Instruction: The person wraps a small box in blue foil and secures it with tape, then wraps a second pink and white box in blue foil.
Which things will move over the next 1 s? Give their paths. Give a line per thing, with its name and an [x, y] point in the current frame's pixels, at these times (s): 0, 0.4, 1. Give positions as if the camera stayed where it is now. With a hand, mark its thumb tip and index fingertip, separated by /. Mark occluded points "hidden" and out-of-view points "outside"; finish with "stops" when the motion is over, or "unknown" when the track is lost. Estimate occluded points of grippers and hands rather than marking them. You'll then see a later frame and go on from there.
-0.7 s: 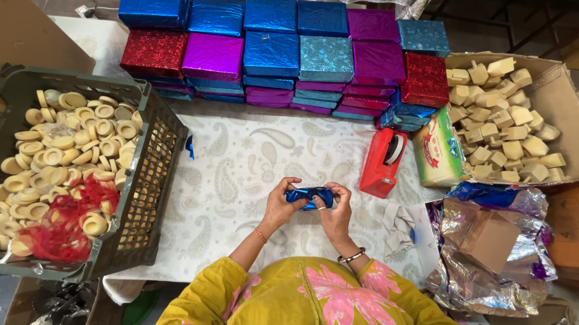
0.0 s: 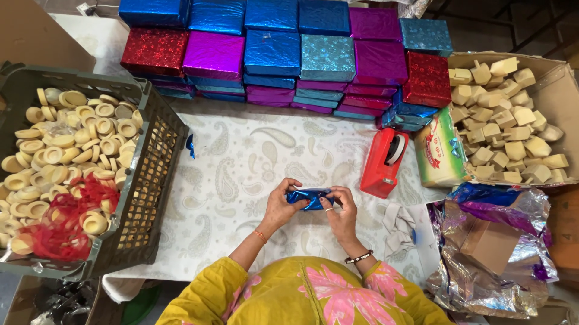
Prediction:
left hand: [307, 204]/[300, 187] [306, 202]/[289, 196] [304, 199]/[296, 187]
right hand: [322, 200]/[326, 196] [322, 196]/[333, 183] [322, 196]/[330, 185]

